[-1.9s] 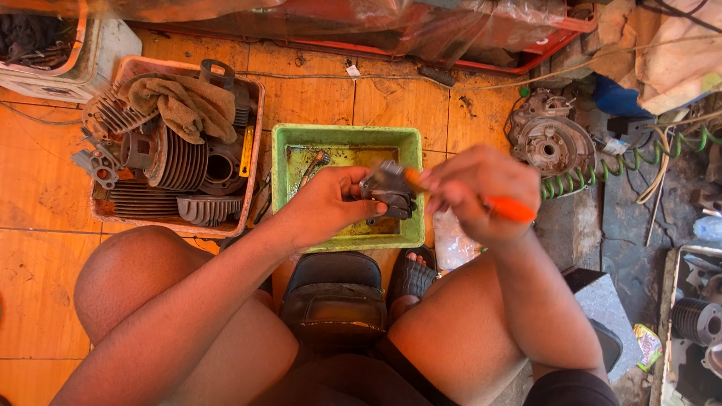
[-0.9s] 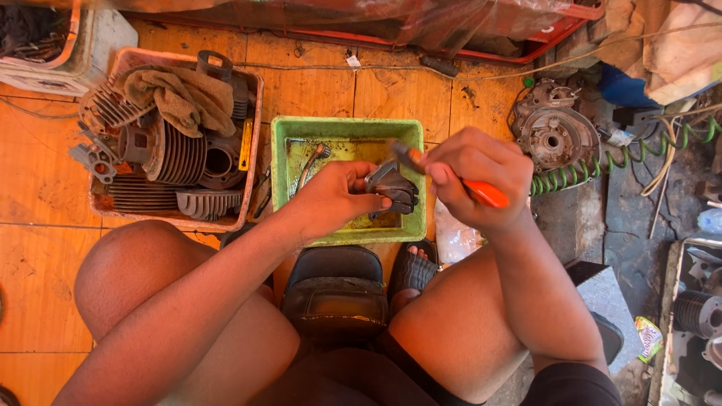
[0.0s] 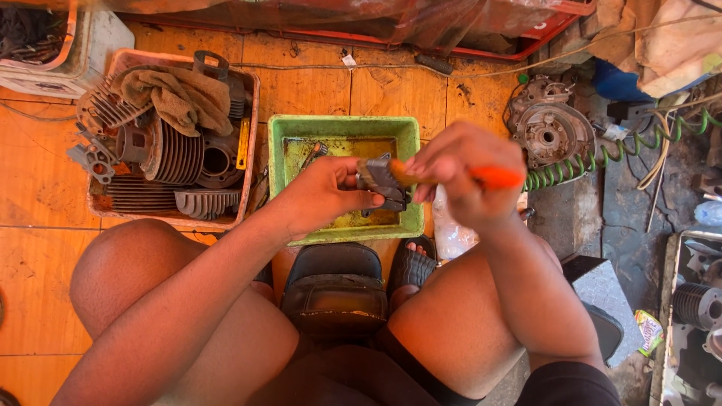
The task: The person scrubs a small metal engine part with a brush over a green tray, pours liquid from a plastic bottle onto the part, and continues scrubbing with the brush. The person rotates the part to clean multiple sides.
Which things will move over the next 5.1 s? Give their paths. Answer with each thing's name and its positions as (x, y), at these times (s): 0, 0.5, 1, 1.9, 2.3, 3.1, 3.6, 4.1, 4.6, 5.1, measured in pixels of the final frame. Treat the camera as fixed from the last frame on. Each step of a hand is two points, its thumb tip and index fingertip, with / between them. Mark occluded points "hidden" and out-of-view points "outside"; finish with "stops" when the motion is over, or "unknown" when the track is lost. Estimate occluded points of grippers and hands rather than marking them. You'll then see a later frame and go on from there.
small metal reed valve engine part: (385, 184) (356, 182) (345, 172) (338, 143) (340, 131) (360, 130) (386, 150) (365, 140) (396, 188) (387, 183)
paintbrush with orange-tipped handle: (437, 174) (461, 160) (450, 168) (443, 155) (441, 161) (525, 211) (464, 194) (459, 176) (460, 150) (493, 149)
left hand: (376, 200)/(385, 180) (348, 145)/(365, 154) (340, 134)/(358, 149) (311, 119)/(335, 134) (309, 109)/(334, 125) (324, 113)/(346, 117) (356, 129)/(372, 150) (334, 123)/(355, 133) (387, 191)/(401, 170) (379, 191)/(394, 178)
right hand: (442, 165)/(422, 181) (491, 148)/(454, 158) (464, 147)/(441, 169) (461, 132)/(440, 149) (462, 142)/(436, 153) (567, 201)/(517, 206) (484, 190)/(447, 191) (471, 167)/(442, 176) (494, 128)/(459, 147) (533, 135)/(489, 151)

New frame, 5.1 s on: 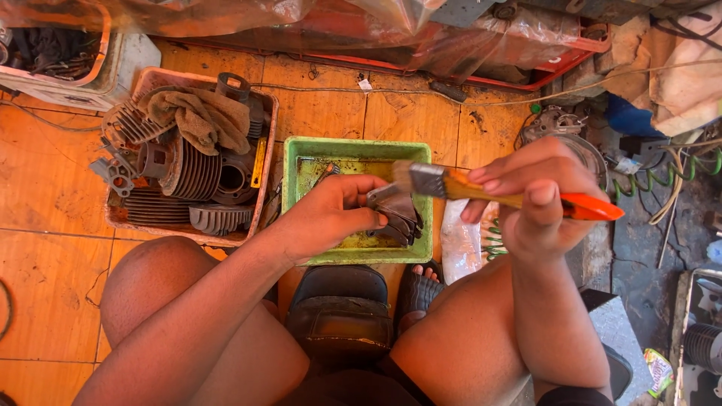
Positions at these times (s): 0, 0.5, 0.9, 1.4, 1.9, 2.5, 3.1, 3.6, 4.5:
small metal reed valve engine part: (395, 213) (361, 202) (360, 197) (356, 174) (355, 178) (352, 170) (354, 171) (354, 173) (370, 173)
paintbrush with orange-tipped handle: (502, 193) (462, 218) (472, 216) (467, 219) (426, 233) (419, 236) (410, 234) (417, 230) (490, 200)
left hand: (386, 221)/(402, 208) (365, 169)/(379, 180) (361, 164)/(374, 177) (341, 149)/(359, 160) (339, 155)/(355, 159) (333, 149)/(352, 152) (334, 149)/(352, 151) (336, 150)/(353, 153) (344, 152)/(365, 158)
right hand: (542, 184)/(498, 192) (484, 217)/(456, 217) (500, 212)/(466, 213) (482, 221)/(456, 214) (412, 247)/(412, 250) (402, 246)/(404, 249) (395, 244)/(396, 249) (397, 239)/(400, 243) (515, 190)/(488, 197)

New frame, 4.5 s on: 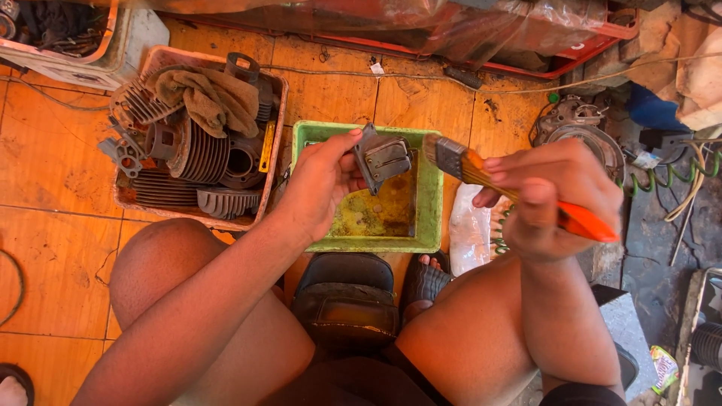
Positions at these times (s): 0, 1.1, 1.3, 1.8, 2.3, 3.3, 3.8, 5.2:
small metal reed valve engine part: (382, 158) (391, 160) (389, 157) (382, 180) (359, 169) (364, 151) (365, 141) (371, 141)
paintbrush with orange-tipped handle: (512, 188) (464, 187) (462, 186) (450, 189) (458, 194) (464, 194) (462, 199) (446, 204)
left hand: (356, 136)/(377, 142) (367, 136)/(388, 157) (359, 129)/(387, 154) (365, 139)/(391, 186) (355, 132)/(365, 148) (346, 121)/(364, 135) (339, 124)/(361, 131) (342, 121)/(360, 139)
right hand: (541, 179)/(509, 185) (471, 180)/(443, 183) (471, 183)/(443, 181) (450, 191)/(427, 189) (465, 186)/(438, 194) (472, 197)/(451, 193) (456, 196)/(437, 199) (438, 210)/(429, 212)

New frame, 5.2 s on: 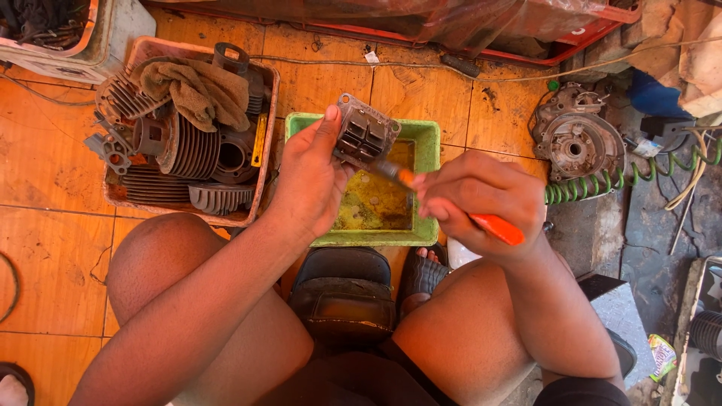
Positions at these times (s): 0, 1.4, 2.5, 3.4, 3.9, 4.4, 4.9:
small metal reed valve engine part: (363, 133) (369, 138) (372, 160) (372, 165) (391, 168) (395, 172) (387, 168)
paintbrush with orange-tipped handle: (440, 198) (436, 207) (503, 159) (495, 158) (486, 184) (461, 183) (474, 168)
left hand: (333, 113)/(352, 132) (340, 116)/(365, 121) (362, 123)/(382, 128) (368, 127)/(386, 139) (423, 197)/(401, 159) (419, 199)/(403, 165) (411, 193)/(396, 161)
right hand: (431, 205)/(423, 207) (422, 211)/(418, 219) (532, 137)/(489, 154) (522, 138)/(479, 153) (521, 176)/(476, 180) (449, 180)/(445, 192) (470, 158)/(454, 173)

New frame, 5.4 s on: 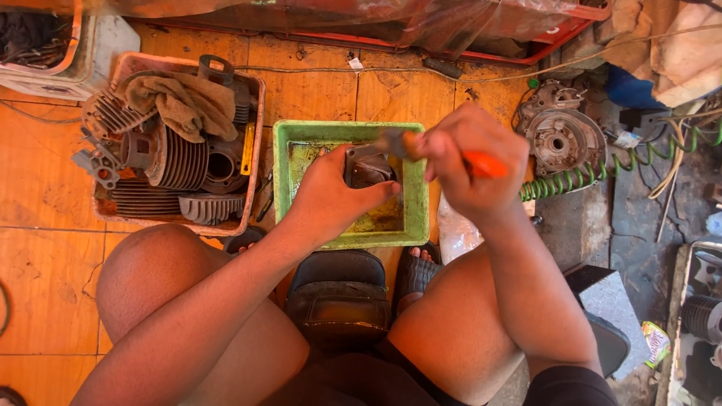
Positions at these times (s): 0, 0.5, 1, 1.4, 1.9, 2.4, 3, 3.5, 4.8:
paintbrush with orange-tipped handle: (439, 152) (428, 179) (439, 152) (491, 198) (437, 194) (439, 199) (425, 202) (423, 207) (417, 216)
left hand: (391, 194)/(377, 172) (400, 194)/(377, 175) (395, 195)/(377, 172) (352, 138)/(367, 151) (368, 157)/(383, 166) (355, 145)/(373, 154) (351, 143)/(369, 153) (355, 148)/(370, 156) (350, 141)/(367, 144)
right hand: (436, 138)/(427, 164) (445, 131)/(429, 154) (443, 134)/(433, 158) (486, 177)/(468, 199) (426, 183)/(414, 200) (426, 196)/(417, 210) (416, 208)/(404, 215) (399, 203)/(397, 221) (398, 236)/(396, 233)

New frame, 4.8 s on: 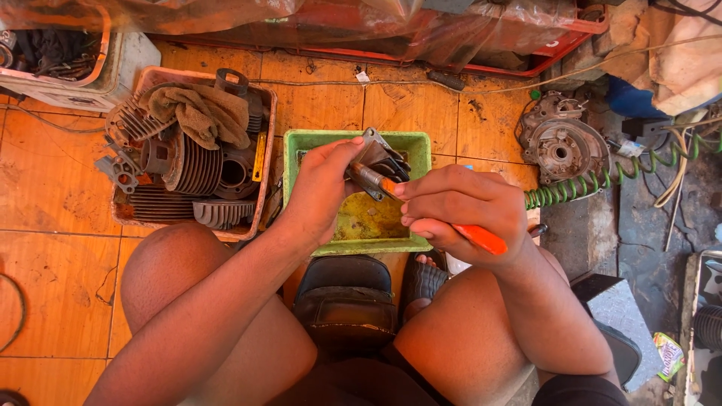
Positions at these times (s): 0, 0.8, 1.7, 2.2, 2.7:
small metal reed valve engine part: (377, 165) (410, 165) (374, 170) (372, 180) (372, 179)
paintbrush with orange-tipped handle: (426, 205) (532, 329) (456, 233) (409, 266) (436, 253)
left hand: (362, 142)/(377, 146) (381, 130)/(396, 151) (355, 135)/(371, 137) (346, 150)/(365, 172) (346, 147)/(373, 169)
right hand: (409, 223)/(406, 223) (541, 372)/(491, 304) (450, 253)/(438, 242) (396, 307)/(393, 276) (427, 283)/(420, 263)

